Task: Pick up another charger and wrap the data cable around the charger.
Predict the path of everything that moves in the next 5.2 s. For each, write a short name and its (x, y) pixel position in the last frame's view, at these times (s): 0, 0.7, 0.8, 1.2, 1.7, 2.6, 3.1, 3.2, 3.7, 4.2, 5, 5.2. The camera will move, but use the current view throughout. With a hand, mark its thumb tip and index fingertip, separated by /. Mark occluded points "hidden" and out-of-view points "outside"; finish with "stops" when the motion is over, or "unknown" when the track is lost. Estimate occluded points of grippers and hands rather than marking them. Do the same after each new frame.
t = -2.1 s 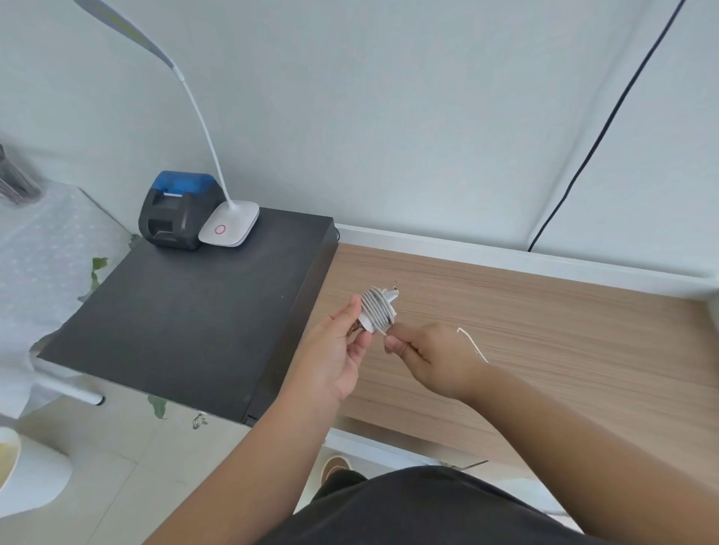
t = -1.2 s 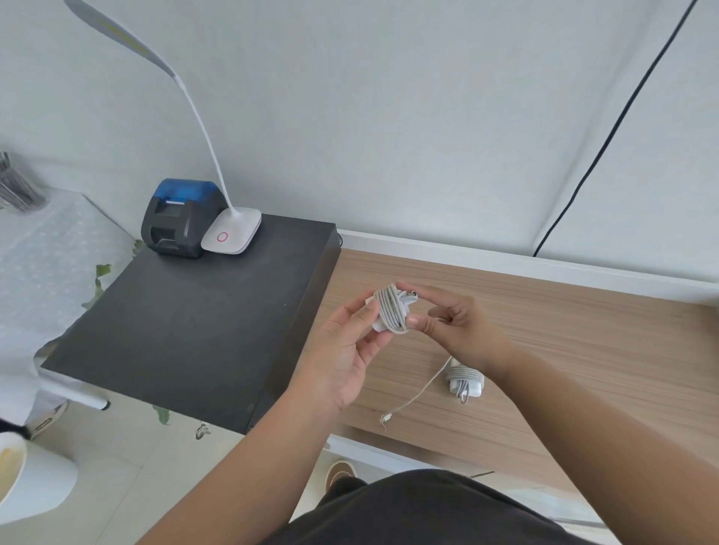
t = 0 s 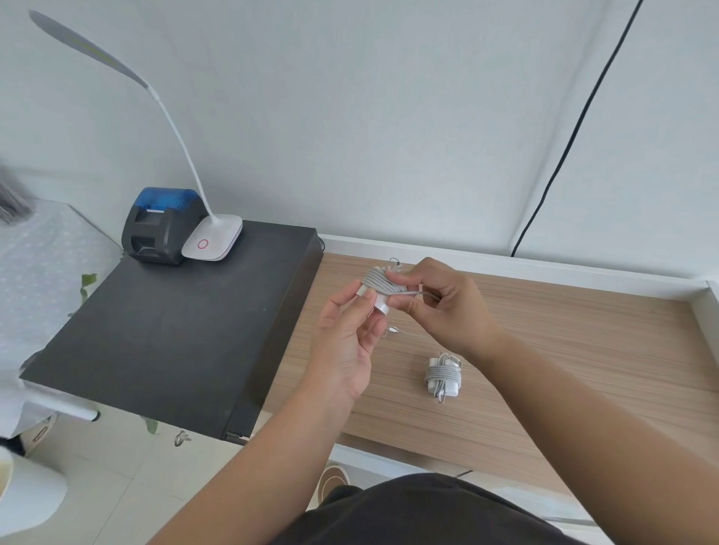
white charger with wrapped cable: (381, 287) (380, 274) (391, 294) (375, 340) (373, 297) (397, 327) (381, 334) (382, 326) (380, 301) (383, 306) (381, 319) (381, 322)
left hand: (375, 292)/(366, 282) (364, 277)/(365, 262) (377, 296)/(377, 277) (379, 333)/(372, 315) (357, 294)/(356, 288) (382, 329)/(383, 309) (384, 328)/(370, 311) (379, 322)/(369, 308) (383, 308)/(364, 282) (382, 318)/(366, 296) (381, 316)/(371, 289) (382, 325)/(380, 286)
right hand: (388, 298)/(386, 272) (403, 291)/(403, 299) (406, 294)/(405, 298) (379, 313)/(389, 318) (387, 338)/(388, 354) (417, 306)/(417, 321) (392, 328)/(403, 341) (392, 328)/(403, 342) (398, 320)/(409, 337) (430, 276)/(416, 302) (411, 313)/(412, 338) (409, 313)/(416, 342)

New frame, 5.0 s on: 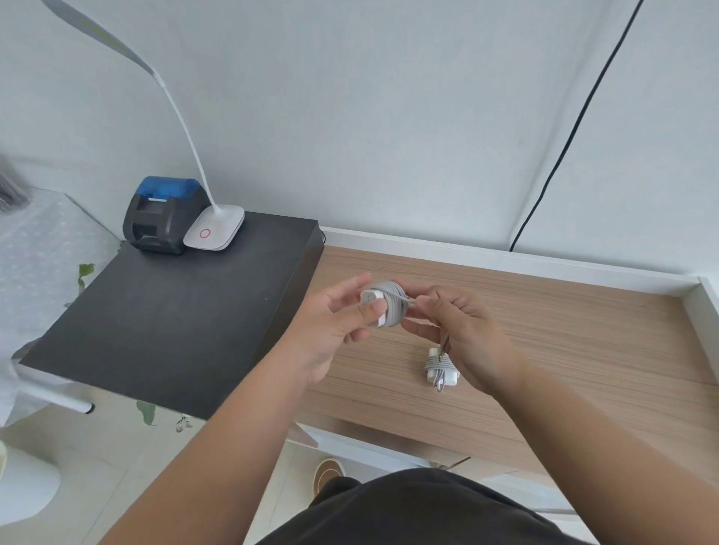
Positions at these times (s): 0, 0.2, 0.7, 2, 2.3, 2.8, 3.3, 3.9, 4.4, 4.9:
white charger with wrapped cable: (385, 303) (385, 307) (383, 288) (414, 324) (419, 319) (412, 311) (410, 312) (427, 325) (422, 324) (410, 327)
left hand: (387, 300)/(375, 276) (387, 309)/(385, 272) (399, 303)/(371, 274) (419, 342)/(413, 300) (423, 337)/(421, 294) (428, 334)/(413, 298) (401, 306)/(414, 302) (433, 325)/(427, 301) (431, 349)/(429, 299) (415, 344)/(422, 303)
right hand: (415, 298)/(417, 322) (413, 299)/(420, 325) (408, 277)/(413, 296) (423, 299)/(437, 308) (433, 288)/(445, 305) (438, 298)/(443, 307) (421, 329)/(438, 326) (443, 323)/(444, 313) (439, 314)/(441, 307) (429, 312)/(442, 308)

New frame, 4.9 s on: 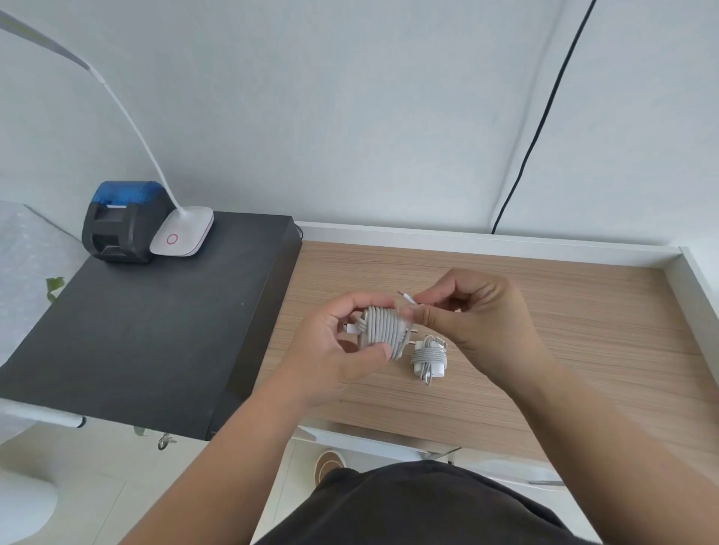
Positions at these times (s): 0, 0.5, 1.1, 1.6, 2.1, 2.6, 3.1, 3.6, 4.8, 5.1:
white charger with wrapped cable: (384, 331) (381, 336) (371, 336) (369, 325) (373, 321) (373, 311) (376, 316) (361, 318) (353, 318) (360, 297)
left hand: (391, 349)/(397, 305) (406, 352)/(403, 316) (377, 334)/(387, 307) (374, 317)/(383, 300) (375, 320)/(383, 289) (352, 295)/(383, 291) (357, 298)/(390, 292) (346, 302)/(372, 289) (344, 310)/(370, 290) (347, 289)/(371, 275)
right hand: (403, 315)/(416, 310) (393, 302)/(388, 296) (403, 317)/(398, 320) (400, 307)/(396, 311) (404, 305)/(399, 311) (392, 320)/(391, 293) (392, 321)/(397, 307) (377, 330)/(384, 291) (378, 300)/(377, 298) (393, 280)/(393, 280)

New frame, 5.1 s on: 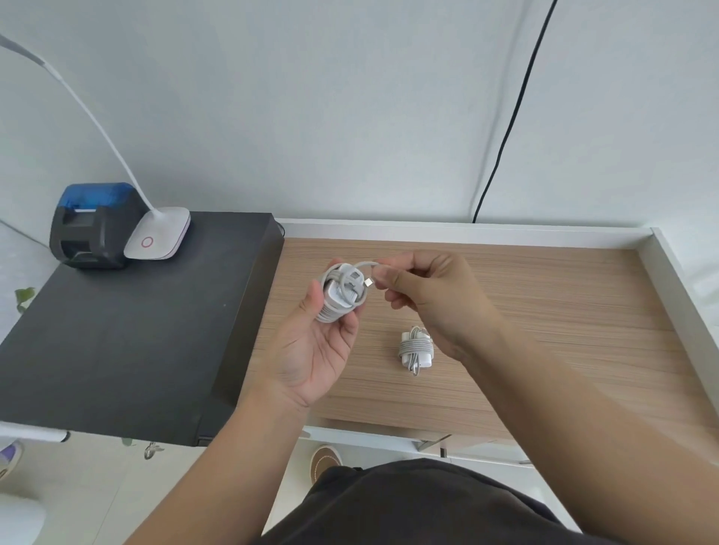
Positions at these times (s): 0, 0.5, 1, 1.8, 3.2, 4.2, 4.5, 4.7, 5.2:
white charger with wrapped cable: (342, 292) (359, 292) (353, 293) (355, 291) (373, 307) (373, 300) (371, 301) (376, 306) (365, 312)
left hand: (326, 285)/(352, 269) (344, 272)/(359, 263) (354, 279)/(365, 273) (348, 267)/(352, 265) (349, 292)/(367, 284) (359, 296)/(368, 253) (374, 290)/(378, 264) (385, 296)/(387, 272) (339, 287)/(371, 261)
right hand: (374, 274)/(374, 273) (379, 269)/(381, 273) (371, 274)/(367, 275) (357, 306)/(360, 270) (398, 305)/(391, 272) (387, 320)/(375, 286) (384, 318)/(373, 285) (389, 325)/(377, 290) (382, 329)/(375, 282)

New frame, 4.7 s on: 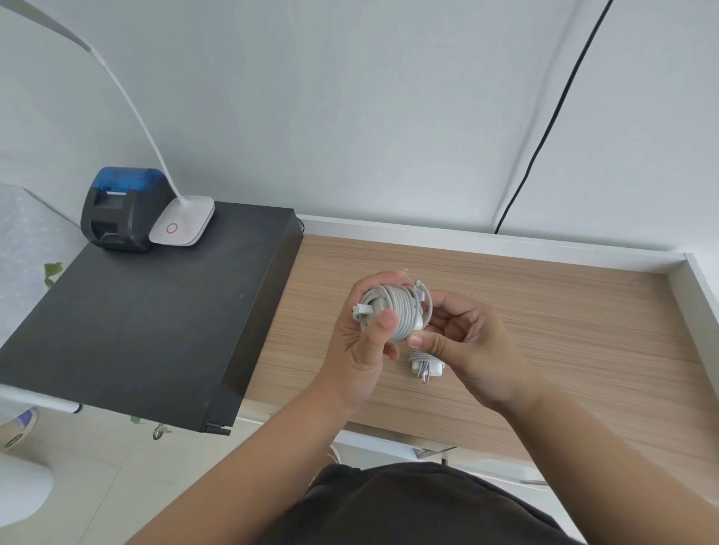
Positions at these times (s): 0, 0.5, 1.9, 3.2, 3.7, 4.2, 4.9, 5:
white charger with wrapped cable: (395, 311) (383, 316) (406, 306) (412, 311) (415, 307) (407, 322) (381, 310) (381, 313)
left hand: (407, 303)/(409, 278) (360, 289)/(393, 265) (388, 294)/(392, 274) (397, 334)/(386, 284) (403, 322)/(396, 280) (390, 312)/(416, 317) (373, 303)/(379, 284) (376, 305)/(379, 284)
right hand: (407, 332)/(397, 295) (399, 335)/(395, 287) (417, 328)/(419, 285) (427, 330)/(419, 295) (426, 328)/(425, 293) (420, 344)/(414, 305) (397, 341)/(395, 307) (398, 337)/(394, 318)

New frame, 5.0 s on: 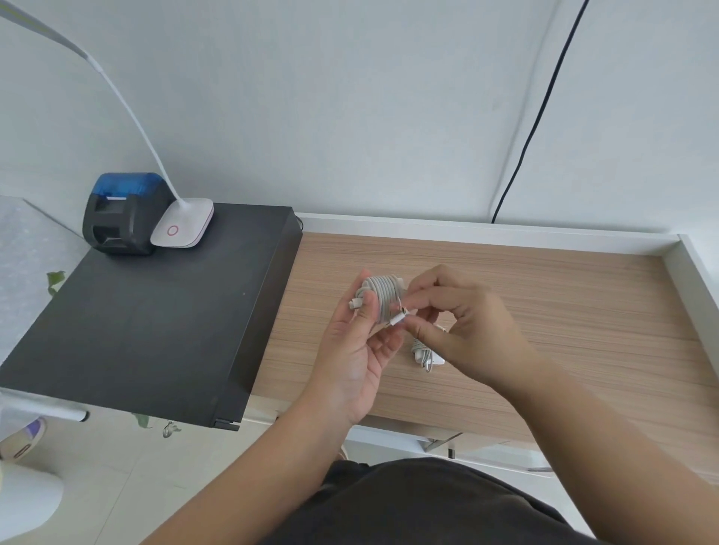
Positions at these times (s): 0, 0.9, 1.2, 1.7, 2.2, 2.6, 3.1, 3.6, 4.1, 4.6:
white charger with wrapped cable: (382, 299) (386, 308) (383, 310) (370, 317) (364, 314) (366, 307) (379, 297) (378, 305) stops
left hand: (377, 292)/(379, 272) (398, 312)/(397, 272) (389, 316)/(392, 263) (368, 333)/(381, 285) (353, 310)/(376, 278) (353, 300)/(368, 268) (364, 295)/(371, 255) (378, 292)/(374, 277) (365, 300)/(364, 282) (364, 283)/(364, 277)
right hand: (400, 322)/(395, 303) (411, 285)/(423, 274) (418, 290)/(411, 284) (401, 301)/(402, 299) (391, 307)/(402, 307) (390, 308)/(388, 307) (404, 290)/(391, 275) (402, 302)/(400, 296) (392, 305)/(390, 299) (397, 294)/(401, 289)

